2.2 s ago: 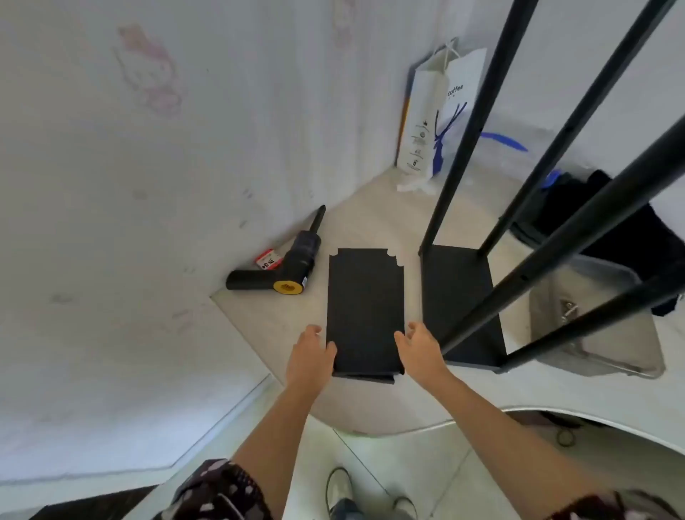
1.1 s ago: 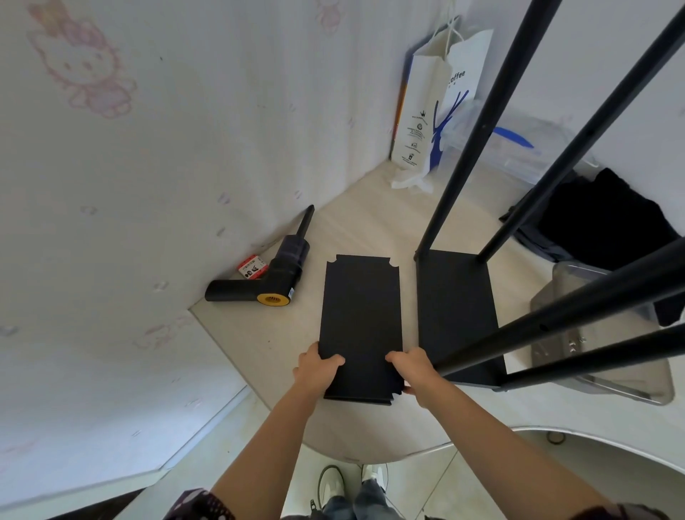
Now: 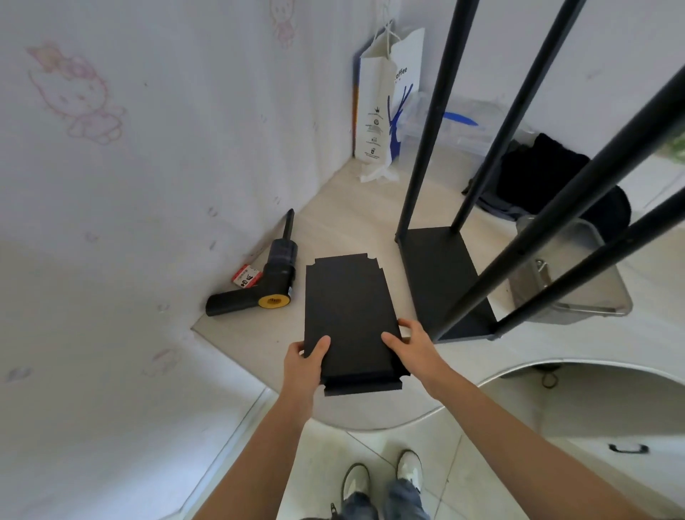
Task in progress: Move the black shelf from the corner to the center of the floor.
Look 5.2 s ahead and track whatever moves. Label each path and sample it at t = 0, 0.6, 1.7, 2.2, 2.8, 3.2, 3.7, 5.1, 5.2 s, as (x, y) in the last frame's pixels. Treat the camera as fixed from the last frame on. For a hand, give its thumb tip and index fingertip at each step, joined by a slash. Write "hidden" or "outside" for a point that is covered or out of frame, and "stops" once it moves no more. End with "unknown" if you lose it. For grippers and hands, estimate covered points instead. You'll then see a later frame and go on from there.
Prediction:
stack of black shelf panels: (351, 319) (368, 381) outside outside outside outside outside outside outside
left hand: (324, 336)/(311, 342) (339, 408)/(324, 407) outside outside outside outside outside outside outside
right hand: (383, 330)/(393, 321) (414, 403)/(422, 387) outside outside outside outside outside outside outside

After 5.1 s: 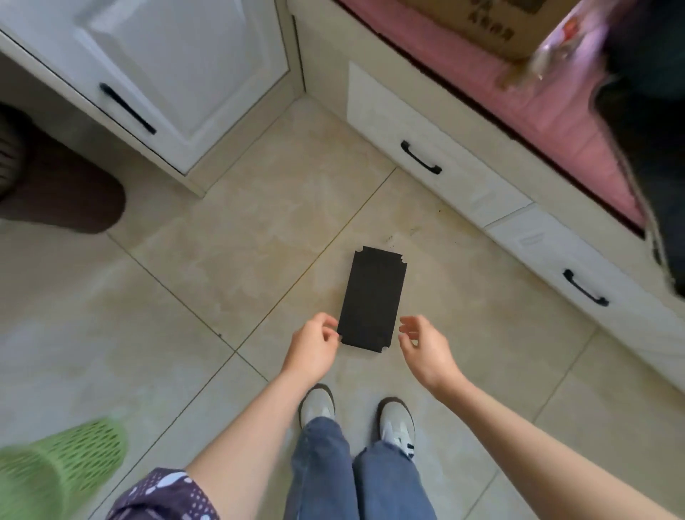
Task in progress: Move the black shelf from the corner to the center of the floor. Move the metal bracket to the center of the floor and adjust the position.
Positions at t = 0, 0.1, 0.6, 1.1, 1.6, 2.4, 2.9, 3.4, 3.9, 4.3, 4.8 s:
left hand: (330, 335)/(334, 328) (323, 344)/(331, 337) outside unknown
right hand: (405, 336)/(402, 323) (402, 339)/(397, 324) outside unknown

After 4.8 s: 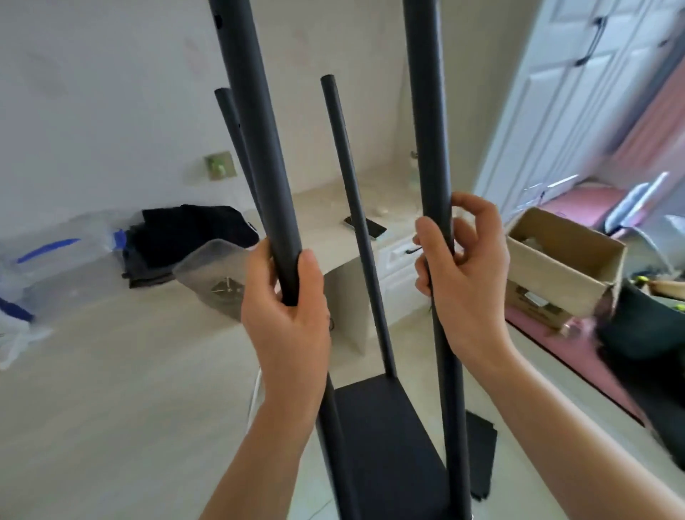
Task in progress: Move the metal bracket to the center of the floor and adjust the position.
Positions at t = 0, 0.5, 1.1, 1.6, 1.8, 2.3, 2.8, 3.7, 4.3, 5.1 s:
black four-post metal bracket frame: (385, 456) (508, 516) outside outside outside outside outside outside outside outside
left hand: (306, 253)/(297, 243) (598, 307)/(569, 303) outside outside outside outside outside outside outside outside
right hand: (423, 217)/(441, 203) outside outside outside outside outside outside outside outside outside

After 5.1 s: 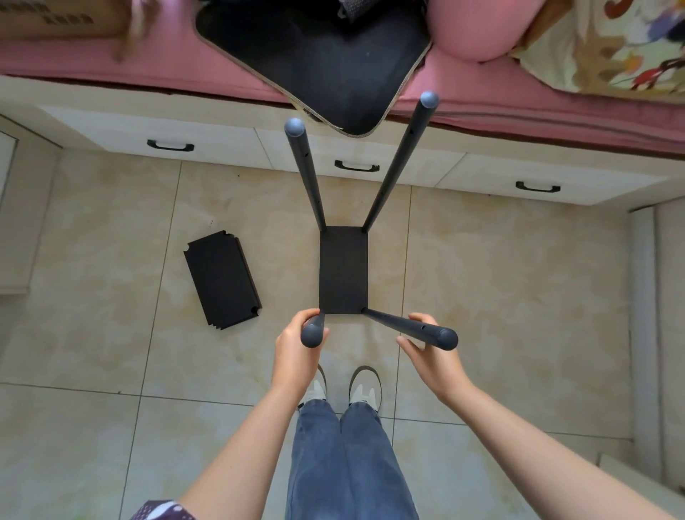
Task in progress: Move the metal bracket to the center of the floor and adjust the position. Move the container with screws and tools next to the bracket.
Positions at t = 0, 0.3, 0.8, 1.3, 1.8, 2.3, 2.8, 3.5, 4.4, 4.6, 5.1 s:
left hand: (322, 328)/(320, 313) (305, 355)/(306, 341) outside outside unknown
right hand: (400, 339)/(405, 324) (415, 381)/(422, 365) (272, 485)/(272, 456) outside unknown

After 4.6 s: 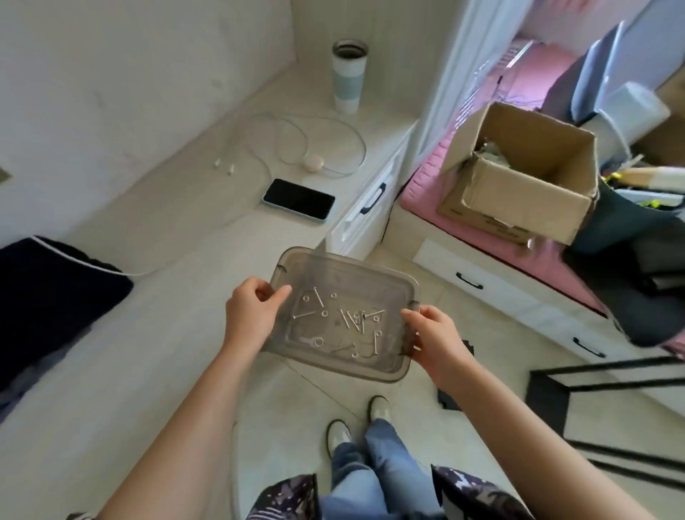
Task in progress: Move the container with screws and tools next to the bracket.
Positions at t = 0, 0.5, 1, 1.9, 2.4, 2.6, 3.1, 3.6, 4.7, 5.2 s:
translucent gray container with screws and tools: (341, 314) (503, 383) outside outside outside outside outside outside (653, 500) (641, 489)
left hand: (287, 285)/(272, 297) (453, 337)/(442, 344) (640, 458)/(645, 470) outside outside outside outside outside (644, 516)/(630, 493) (633, 511)/(625, 494)
right hand: (401, 316)/(404, 319) (580, 411)/(575, 409) outside outside outside outside outside outside outside/(683, 479) (666, 470)/(660, 459)

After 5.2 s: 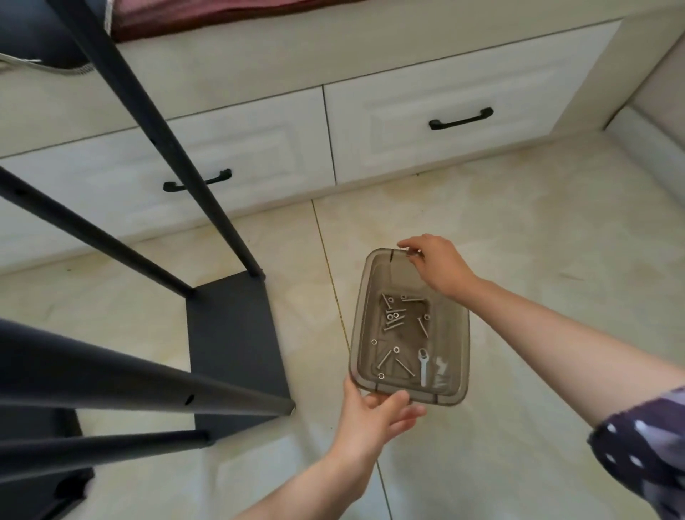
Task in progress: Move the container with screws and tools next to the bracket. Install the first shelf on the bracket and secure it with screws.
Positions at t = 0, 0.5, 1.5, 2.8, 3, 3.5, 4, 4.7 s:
black four-post metal bracket frame: (237, 352) (237, 352) (237, 352) (220, 373) (221, 383) (224, 406) (214, 397) (209, 402)
left hand: (404, 394)/(381, 370) (381, 378)/(374, 361) (298, 441)/(300, 423) outside outside (87, 502)/(101, 419) outside outside
right hand: (416, 256)/(401, 246) (453, 318)/(472, 304) (412, 325)/(416, 293) (124, 343)/(149, 329) (119, 327)/(128, 302) (208, 277)/(205, 221) outside (150, 334)/(146, 282)

